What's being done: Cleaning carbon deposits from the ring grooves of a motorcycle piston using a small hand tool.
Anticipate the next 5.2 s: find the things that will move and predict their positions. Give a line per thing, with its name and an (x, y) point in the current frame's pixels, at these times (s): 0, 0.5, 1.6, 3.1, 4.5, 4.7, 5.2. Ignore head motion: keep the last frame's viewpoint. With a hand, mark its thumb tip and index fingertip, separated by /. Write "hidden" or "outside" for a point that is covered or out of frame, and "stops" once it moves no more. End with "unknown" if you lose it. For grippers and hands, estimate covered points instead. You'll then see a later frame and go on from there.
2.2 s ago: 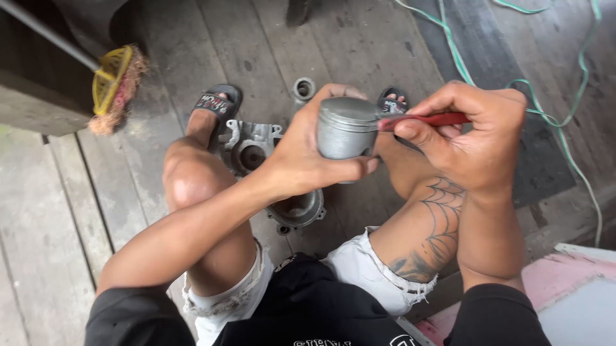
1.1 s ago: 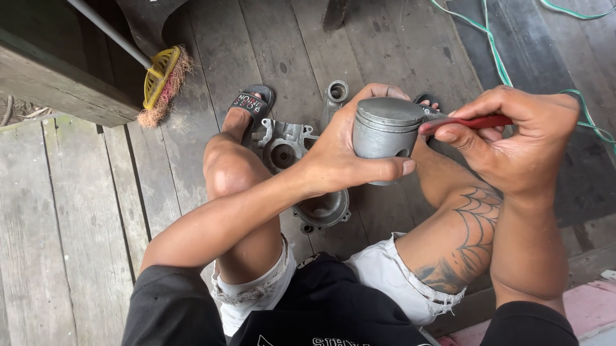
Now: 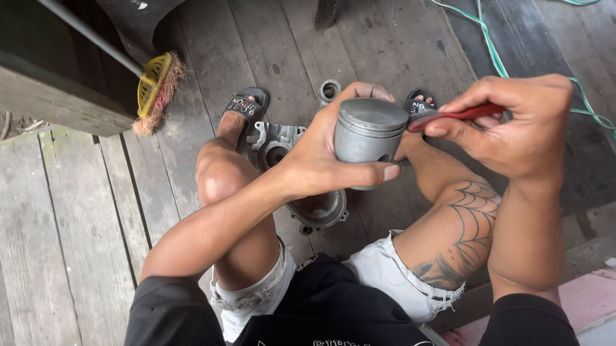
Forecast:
small red-handled brush: (457, 115) (448, 132) (435, 103) (427, 139) (438, 107) (446, 111) (440, 113)
left hand: (387, 176)/(390, 107) (386, 180)/(393, 117) (361, 122)/(374, 78) (381, 161)/(382, 97) (382, 164)/(385, 99) (382, 168)/(389, 101) (383, 162)/(381, 98)
right hand: (422, 131)/(450, 110) (422, 152)/(444, 128) (396, 93)/(429, 98) (401, 158)/(417, 140) (408, 107)/(444, 110) (417, 112)/(450, 110) (414, 113)/(440, 112)

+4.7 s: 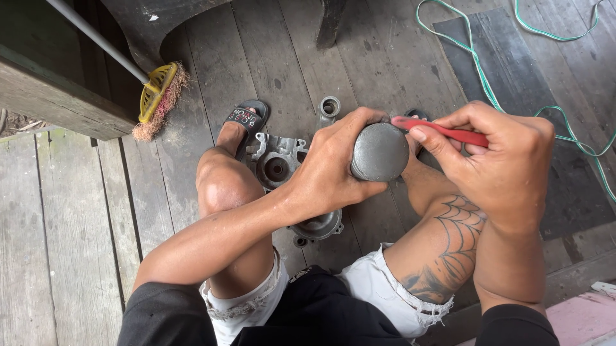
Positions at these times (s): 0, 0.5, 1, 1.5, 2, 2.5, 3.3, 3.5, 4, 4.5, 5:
gray metal piston: (378, 152) (375, 146) (373, 148) (375, 144) (375, 146) (375, 144) (376, 147) (376, 147) (375, 147) (376, 147) (362, 144)
small red-handled brush: (441, 131) (435, 133) (421, 149) (424, 160) (441, 121) (426, 155) (438, 130) (411, 172) (433, 136) (415, 165) (425, 138)
left hand: (380, 183)/(386, 120) (381, 178)/(379, 117) (376, 180)/(380, 119) (383, 176)/(379, 116) (379, 177)/(381, 121) (377, 178)/(378, 115) (377, 178)/(379, 119) (375, 177)/(379, 119) (375, 180)/(379, 120) (378, 179)/(381, 119) (368, 176)/(365, 114)
right hand: (414, 131)/(444, 130) (410, 132)/(435, 132) (399, 154)/(421, 150) (399, 174)/(414, 160) (418, 120)/(448, 119) (400, 160)/(417, 149) (410, 128)/(440, 130) (384, 180)/(408, 171) (404, 134)/(434, 136) (384, 169)/(412, 166) (397, 130)/(423, 138)

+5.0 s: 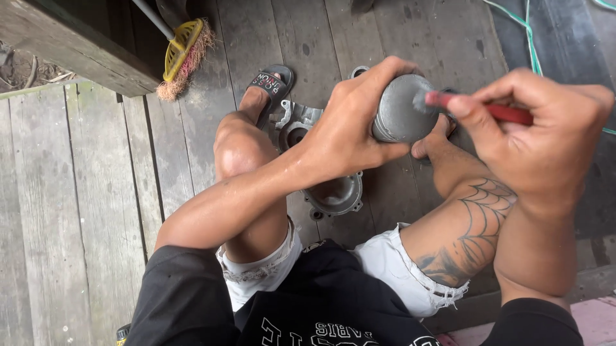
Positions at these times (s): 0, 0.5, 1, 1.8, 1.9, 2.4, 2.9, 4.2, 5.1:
gray metal piston: (405, 110) (401, 116) (408, 119) (398, 113) (392, 111) (393, 109) (397, 109) (399, 104) (394, 103)
small red-handled brush: (480, 108) (423, 155) (493, 99) (439, 126) (484, 92) (422, 136) (491, 89) (474, 97) (466, 105)
left hand: (406, 148)/(415, 73) (401, 158)/(414, 81) (406, 162)/(427, 78) (404, 58)/(412, 102) (399, 53)/(412, 102) (399, 57)/(412, 97) (411, 64)/(425, 93) (403, 57)/(421, 78) (416, 69)/(414, 76)
right hand: (448, 97)/(478, 108) (395, 163)/(428, 162) (457, 95)/(478, 95) (411, 132)/(430, 134) (444, 86)/(467, 95) (394, 138)/(424, 140) (450, 81)/(483, 96) (440, 94)/(469, 100) (433, 107)/(464, 107)

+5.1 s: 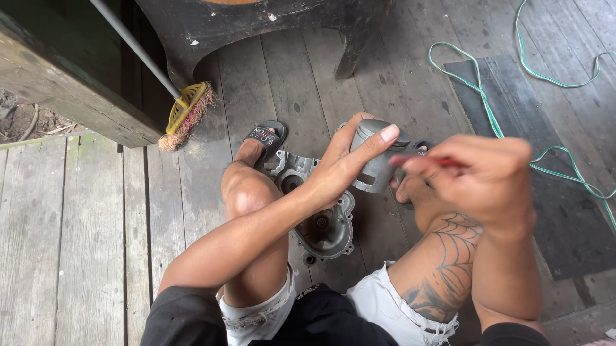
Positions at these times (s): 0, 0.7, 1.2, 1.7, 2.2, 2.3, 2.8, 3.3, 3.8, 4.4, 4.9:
small red-handled brush: (429, 161) (440, 155) (403, 185) (431, 163) (399, 184) (405, 181) (432, 160) (403, 189) (433, 162) (443, 152) (435, 157)
left hand: (388, 135)/(388, 138) (391, 139)/(389, 131) (389, 136)/(389, 136) (389, 138)/(387, 134) (386, 133)/(386, 134) (388, 135)/(384, 133) (389, 134)/(389, 134) (398, 145)/(391, 132) (391, 137)/(388, 136) (391, 140)/(390, 137) (393, 142)/(390, 137)
right hand: (404, 162)/(428, 163) (418, 156)/(436, 154) (387, 191)/(412, 193) (411, 164)/(433, 168) (381, 195)/(406, 195) (388, 193)/(401, 191) (412, 161)/(433, 163) (386, 200)/(410, 199) (417, 162)/(433, 165) (420, 153)/(438, 151) (413, 162)/(434, 160)

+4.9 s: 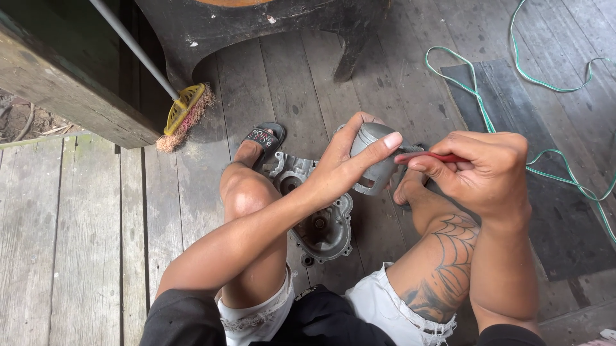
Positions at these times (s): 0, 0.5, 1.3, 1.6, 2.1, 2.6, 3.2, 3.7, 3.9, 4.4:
gray metal piston: (372, 161) (373, 159) (373, 162) (371, 164) (377, 165) (374, 165) (380, 168) (380, 172) (373, 166) (384, 175)
small red-handled brush: (430, 157) (441, 145) (432, 149) (436, 150) (428, 158) (436, 161) (426, 163) (423, 165) (437, 156) (438, 155)
left hand: (390, 141)/(387, 136) (376, 129)/(386, 135) (372, 127)/(384, 141) (366, 124)/(398, 142) (382, 139)/(388, 141) (371, 136)/(392, 139) (380, 137)/(394, 144) (387, 143)/(398, 152) (372, 136)/(389, 140) (390, 156)/(397, 152)
right hand: (409, 161)/(430, 159) (415, 148)/(431, 146) (404, 155)/(419, 153) (409, 155)/(427, 153) (402, 167)/(419, 164) (414, 166)/(424, 164) (404, 169)/(427, 170) (403, 176)/(420, 168) (414, 164)/(431, 164) (413, 157)/(424, 155)

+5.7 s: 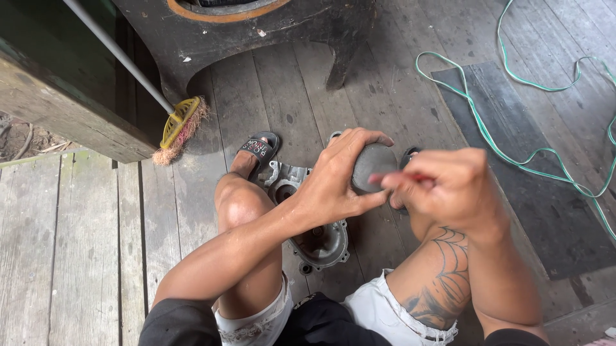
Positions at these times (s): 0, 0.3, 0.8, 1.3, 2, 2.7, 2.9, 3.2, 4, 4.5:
gray metal piston: (373, 168) (373, 170) (377, 172) (376, 177) (374, 179) (374, 178) (372, 180) (370, 178) (363, 168) (372, 185)
small red-handled brush: (403, 178) (420, 158) (387, 191) (416, 163) (395, 182) (390, 192) (401, 177) (404, 166) (424, 158) (390, 180)
left hand: (385, 194)/(387, 142) (385, 193)/(387, 143) (388, 199)/(391, 150) (380, 201)/(390, 151) (374, 201)/(388, 155) (377, 202)/(387, 157) (372, 203)/(385, 154) (370, 201)/(382, 153) (375, 190)/(381, 143) (381, 206)/(389, 163)
right hand: (385, 180)/(399, 188) (396, 159)/(423, 170) (373, 196)/(401, 198) (396, 162)/(424, 172) (377, 189)/(399, 192) (375, 199)/(406, 203) (378, 182)/(403, 192) (384, 167)/(408, 176) (407, 161)/(423, 169) (371, 184)/(406, 200)

